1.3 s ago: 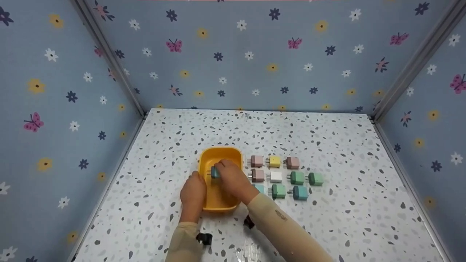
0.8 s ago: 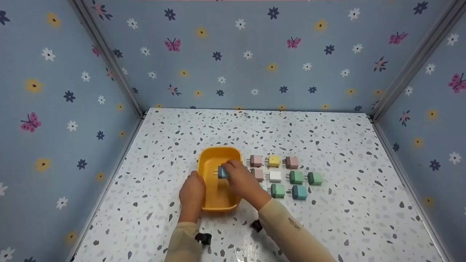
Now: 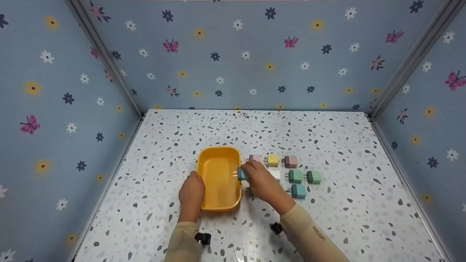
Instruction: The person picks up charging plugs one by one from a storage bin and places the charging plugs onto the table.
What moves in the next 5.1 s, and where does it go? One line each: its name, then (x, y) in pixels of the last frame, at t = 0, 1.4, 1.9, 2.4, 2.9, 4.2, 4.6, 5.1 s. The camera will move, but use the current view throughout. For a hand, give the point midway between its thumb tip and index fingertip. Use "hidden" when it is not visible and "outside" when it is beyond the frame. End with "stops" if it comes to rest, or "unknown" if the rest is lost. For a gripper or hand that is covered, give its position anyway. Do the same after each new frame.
teal blue charging plug: (242, 174) (285, 176) (294, 177) (308, 181) (316, 187) (316, 191) stops
right hand: (239, 168) (280, 171) (293, 173) (305, 177) (313, 182) stops

